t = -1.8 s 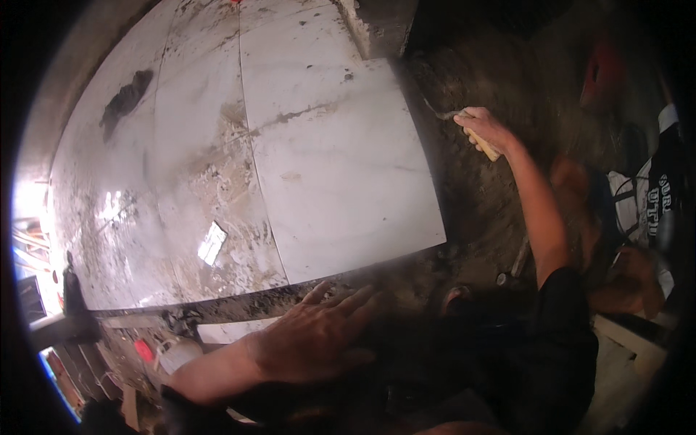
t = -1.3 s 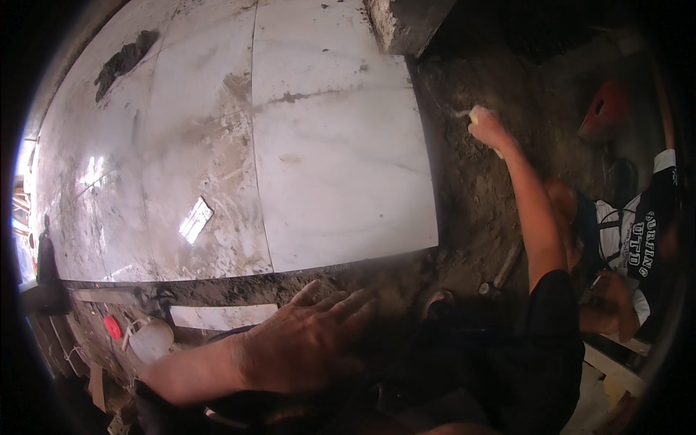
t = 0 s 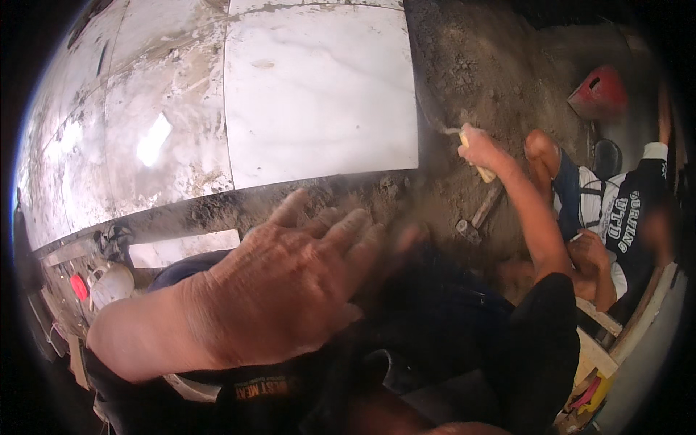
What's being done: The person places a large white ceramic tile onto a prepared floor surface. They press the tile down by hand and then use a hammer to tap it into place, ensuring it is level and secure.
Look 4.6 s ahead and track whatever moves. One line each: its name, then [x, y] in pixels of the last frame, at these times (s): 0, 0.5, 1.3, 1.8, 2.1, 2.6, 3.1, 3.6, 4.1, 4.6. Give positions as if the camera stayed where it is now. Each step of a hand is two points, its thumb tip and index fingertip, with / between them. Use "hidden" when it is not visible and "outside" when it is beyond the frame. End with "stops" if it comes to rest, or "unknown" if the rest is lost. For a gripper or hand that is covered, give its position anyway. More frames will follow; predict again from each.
trowel with pale wooden handle: [444, 129] [444, 209] [457, 167] [457, 163] [461, 175] [450, 172] [460, 166] [448, 177] [393, 182] [419, 196]
left hand: [356, 315]/[377, 229] [337, 321]/[360, 241] [334, 311]/[357, 238] [337, 301]/[348, 230] [327, 330]/[356, 261] [322, 334]/[356, 264] [328, 331]/[364, 261] [341, 339]/[359, 297] [344, 332]/[357, 295] [340, 333]/[345, 297]
right hand: [461, 147]/[466, 132] [451, 226]/[460, 205] [470, 191]/[474, 179] [466, 188]/[471, 175] [468, 203]/[476, 192] [460, 201]/[466, 186] [470, 194]/[475, 180] [452, 208]/[457, 199] [406, 220]/[409, 215] [429, 230]/[433, 223]

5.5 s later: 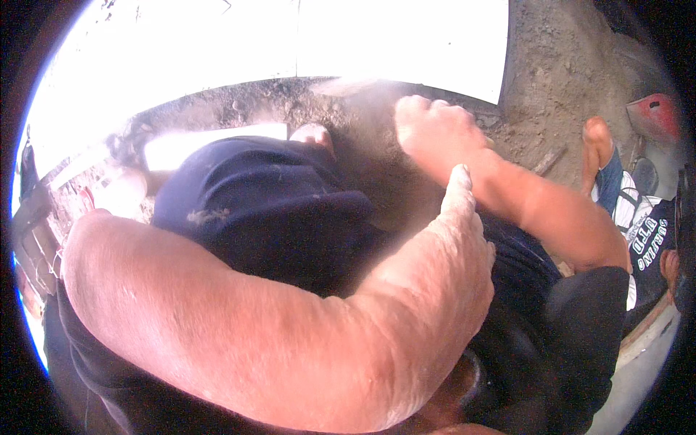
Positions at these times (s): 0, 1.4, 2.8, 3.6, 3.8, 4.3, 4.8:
trowel with pale wooden handle: [375, 88] [372, 89] [443, 99] [470, 115] [480, 123] [504, 122] [499, 116]
left hand: [455, 302]/[457, 252] [455, 276]/[469, 230] [465, 274]/[478, 224] [460, 281]/[477, 233] [458, 275]/[476, 229] [462, 265]/[474, 224] [412, 262]/[458, 200]
right hand: [420, 132]/[422, 114] [394, 135]/[399, 133] [459, 151]/[460, 145] [479, 154]/[482, 152] [492, 158]/[494, 149] [508, 162]/[517, 151] [500, 151]/[508, 146]

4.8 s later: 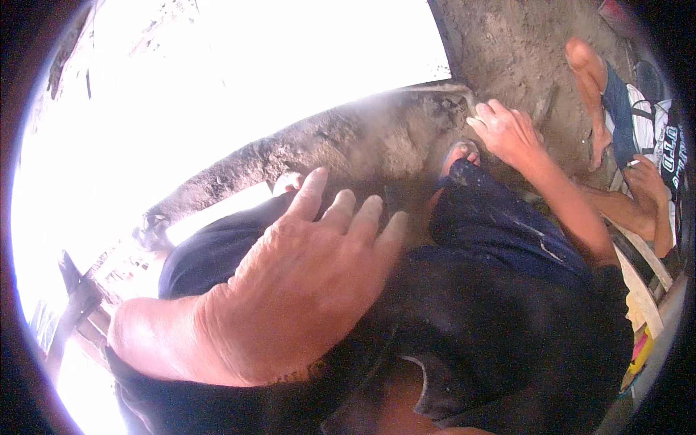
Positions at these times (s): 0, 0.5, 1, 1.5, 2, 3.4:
trowel with pale wooden handle: [461, 89] [442, 94] [421, 101] [386, 101] [371, 107] [326, 147]
left hand: [362, 292]/[393, 220] [379, 282]/[398, 226] [381, 288]/[397, 244] [380, 292]/[400, 240] [389, 295]/[407, 238] [400, 335]/[416, 274]
right hand: [476, 126]/[484, 117] [457, 130]/[461, 122] [433, 142]/[440, 131] [406, 134]/[414, 121] [395, 141]/[400, 127] [344, 171]/[353, 166]

